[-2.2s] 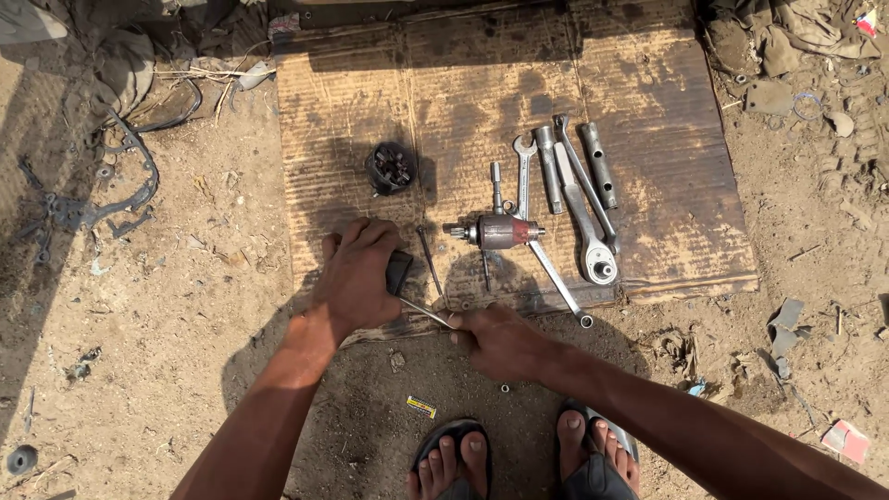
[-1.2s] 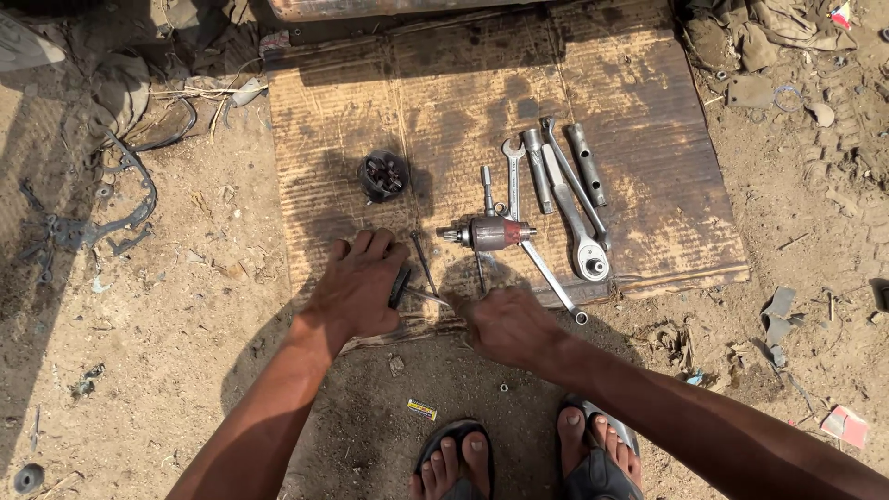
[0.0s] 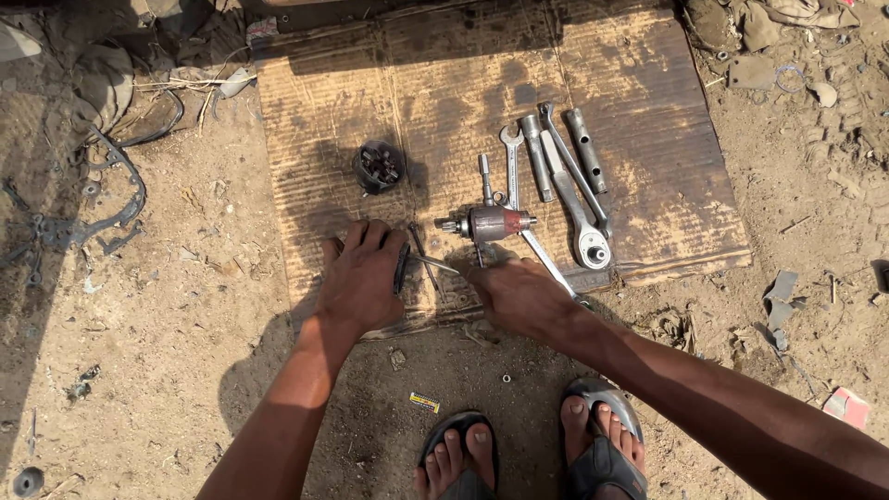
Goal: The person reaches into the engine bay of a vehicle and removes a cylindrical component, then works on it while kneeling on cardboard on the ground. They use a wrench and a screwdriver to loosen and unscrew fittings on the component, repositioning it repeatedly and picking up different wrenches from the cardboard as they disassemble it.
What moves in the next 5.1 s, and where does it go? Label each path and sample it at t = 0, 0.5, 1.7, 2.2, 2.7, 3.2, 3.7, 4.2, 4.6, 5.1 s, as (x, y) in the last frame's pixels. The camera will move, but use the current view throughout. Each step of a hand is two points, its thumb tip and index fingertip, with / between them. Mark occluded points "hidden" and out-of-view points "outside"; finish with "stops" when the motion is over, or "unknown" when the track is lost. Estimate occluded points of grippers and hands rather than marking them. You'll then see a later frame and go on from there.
green-handled screwdriver: (468, 275) (465, 278) (465, 294) (470, 273) (460, 291) (457, 290) (485, 296) (477, 303) (469, 292) (471, 280)
right hand: (482, 289)/(451, 270) (481, 292)/(462, 277) (488, 301)/(465, 287) (482, 290)/(463, 275) (485, 300)/(457, 283) (472, 301)/(461, 284) (474, 305)/(461, 285) (475, 309)/(457, 293) (476, 292)/(462, 282) (481, 291)/(467, 281)

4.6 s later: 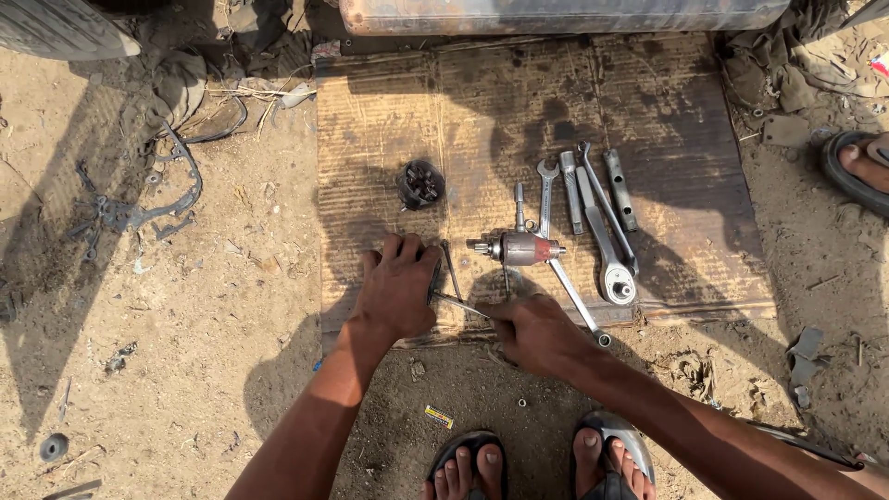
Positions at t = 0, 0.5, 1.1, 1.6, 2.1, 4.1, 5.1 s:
green-handled screwdriver: (495, 318) (498, 307) (497, 299) (490, 321) (495, 305) hidden (494, 304)
right hand: (502, 319)/(488, 308) (506, 319)/(493, 309) (501, 312)/(494, 308) (505, 333)/(492, 328) (500, 319)/(502, 324) unknown

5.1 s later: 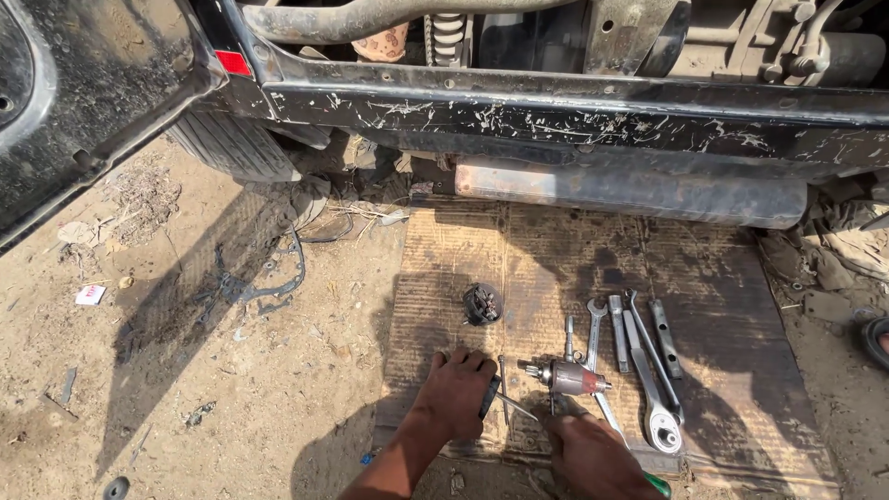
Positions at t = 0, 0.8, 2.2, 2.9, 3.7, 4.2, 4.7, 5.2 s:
black cylindrical motor housing: (488, 396) (483, 394) (547, 386) (486, 389) (477, 388) (498, 390) (491, 393) (490, 394)
green-handled screwdriver: (553, 428) (537, 438) (594, 432) (541, 437) (559, 437) (556, 439) (545, 440) (558, 414)
left hand: (470, 420)/(486, 370) (468, 415)/(488, 362) (545, 416)/(545, 372) (472, 415)/(492, 368) unknown
right hand: (556, 452)/(544, 439) (558, 455)/(538, 441) (580, 463)/(564, 430) (559, 460)/(535, 431) (574, 454)/(551, 439) (572, 455)/(543, 426) (564, 460)/(544, 442) (580, 434)/(574, 436)

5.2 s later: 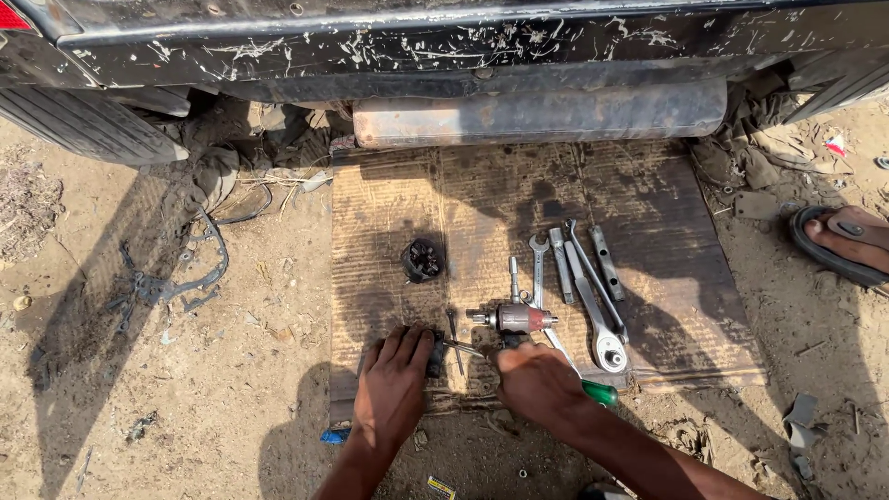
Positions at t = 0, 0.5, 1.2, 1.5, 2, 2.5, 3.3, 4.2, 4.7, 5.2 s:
black cylindrical motor housing: (432, 353) (429, 356) (426, 355) (428, 354) (428, 353) (429, 354) (428, 353) (432, 362) (433, 355) (381, 335)
green-handled screwdriver: (500, 360) (491, 385) (490, 382) (492, 373) (492, 359) (492, 383) (494, 391) (499, 396) (511, 380) (523, 373)
left hand: (405, 378)/(423, 334) (402, 377)/(422, 334) (406, 380)/(426, 330) (406, 380)/(425, 330) (405, 382)/(424, 333) (403, 376)/(424, 332) (399, 375)/(424, 325) (423, 397)/(441, 338) (429, 396)/(433, 324) (386, 316)/(396, 319)
right hand: (521, 375)/(517, 377) (510, 399)/(486, 378) (513, 401)/(503, 395) (510, 387)/(484, 361) (518, 380)/(516, 375) (510, 394)/(485, 367) (498, 398)/(482, 392) (503, 406)/(486, 392) (508, 382)/(492, 373) (526, 382)/(514, 353)

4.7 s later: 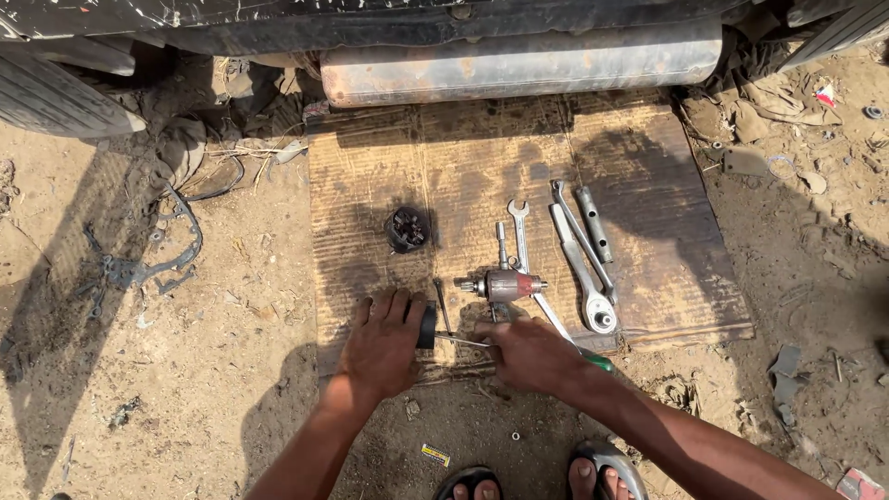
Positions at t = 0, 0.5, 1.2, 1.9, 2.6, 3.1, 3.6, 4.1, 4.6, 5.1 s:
black cylindrical motor housing: (421, 325) (361, 308) (356, 325) (348, 330) (338, 327) (338, 332) (346, 341) (378, 314) (423, 306) (426, 311)
green-handled screwdriver: (500, 347) (512, 342) (461, 393) (466, 376) (440, 426) (434, 440) (451, 441) (508, 343) (537, 277) (544, 277)
left hand: (417, 367)/(418, 295) (365, 289)/(377, 292) (354, 323)/(362, 311) (341, 331)/(358, 309) (314, 333)/(348, 291) (269, 321)/(341, 288) (284, 334)/(349, 299) (383, 289)/(381, 300) (458, 309)/(404, 324) (461, 309)/(405, 318)
right hand: (497, 350)/(481, 341) (515, 351)/(503, 322) (490, 388)/(459, 345) (471, 380)/(437, 361) (431, 430)/(411, 404) (419, 437)/(403, 418) (432, 435)/(415, 416) (523, 361)/(494, 308) (547, 297)/(541, 274) (556, 313)/(557, 291)

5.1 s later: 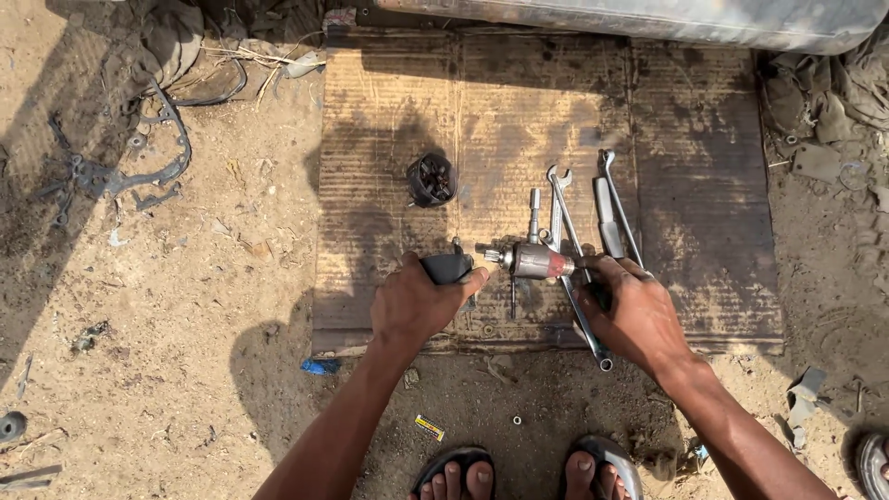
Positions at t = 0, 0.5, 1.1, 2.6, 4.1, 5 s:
black cylindrical motor housing: (444, 269) (429, 266) (438, 279) (557, 334) (574, 285) (470, 346)
green-handled screwdriver: (578, 253) (565, 205) stops
motor armature with red windings: (532, 261) (532, 261) (525, 254) (539, 286) (577, 236) (517, 292)
round black end cap with brushes: (431, 179) (431, 179) (431, 179) (431, 179) (446, 191) (478, 286)
left hand: (487, 276)/(417, 272) (451, 254)/(430, 255) (466, 270)/(431, 267) (537, 392)/(476, 379) (447, 202)/(420, 169) (422, 283)/(490, 270)
right hand: (585, 294)/(588, 270) (595, 288)/(606, 258) (526, 284)/(520, 224) (587, 303)/(537, 304) (596, 248)/(557, 244) (482, 313)/(508, 243)

